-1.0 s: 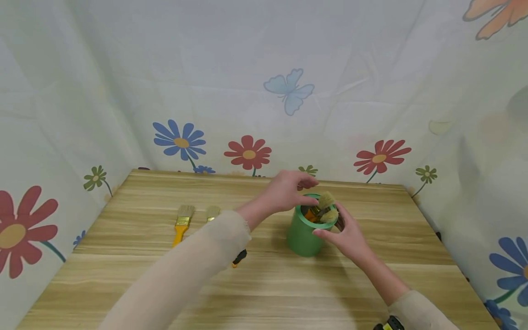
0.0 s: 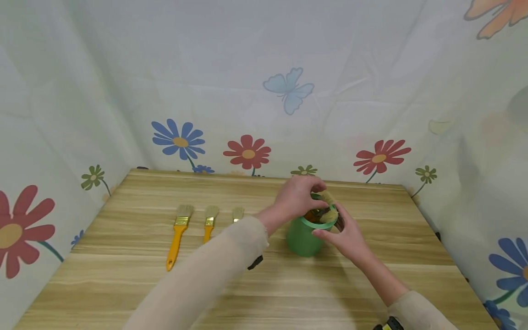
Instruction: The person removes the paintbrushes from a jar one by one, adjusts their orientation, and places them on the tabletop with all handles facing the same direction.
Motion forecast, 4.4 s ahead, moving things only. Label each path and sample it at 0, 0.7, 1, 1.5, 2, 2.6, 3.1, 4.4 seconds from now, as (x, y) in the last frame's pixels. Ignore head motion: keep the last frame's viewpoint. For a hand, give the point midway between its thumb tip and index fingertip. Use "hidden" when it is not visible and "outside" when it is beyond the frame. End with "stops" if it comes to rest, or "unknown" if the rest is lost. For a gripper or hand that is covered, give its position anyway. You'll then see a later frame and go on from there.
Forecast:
small paintbrush with orange handle: (316, 211) (309, 209) (307, 209) (308, 201) (309, 183) (274, 189) (260, 218) (255, 237)
left hand: (320, 196) (313, 192) (310, 191) (310, 179) (304, 154) (269, 160) (259, 188) (255, 204)

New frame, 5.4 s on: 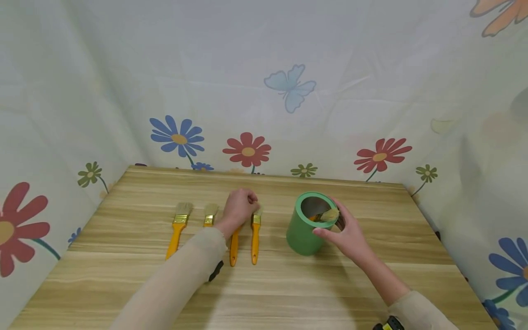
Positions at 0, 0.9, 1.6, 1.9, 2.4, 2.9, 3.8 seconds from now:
small paintbrush with orange handle: (321, 217) (321, 217) (321, 217) (321, 217) (332, 215) (331, 214) (309, 198)
left hand: (253, 202) (264, 185) (304, 197) (319, 206) (325, 216) (326, 215) (313, 175)

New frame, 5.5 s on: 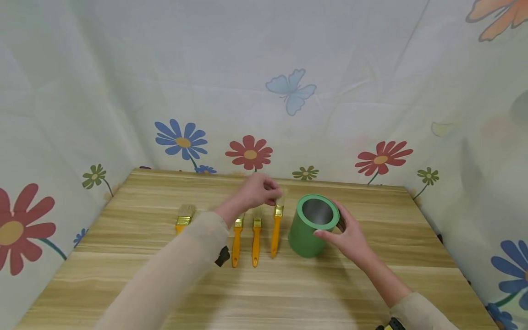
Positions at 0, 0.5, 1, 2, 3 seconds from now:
small paintbrush with orange handle: (276, 225) (277, 234) (276, 237) stops
left hand: (277, 195) (277, 202) (274, 204) (272, 205) (268, 194)

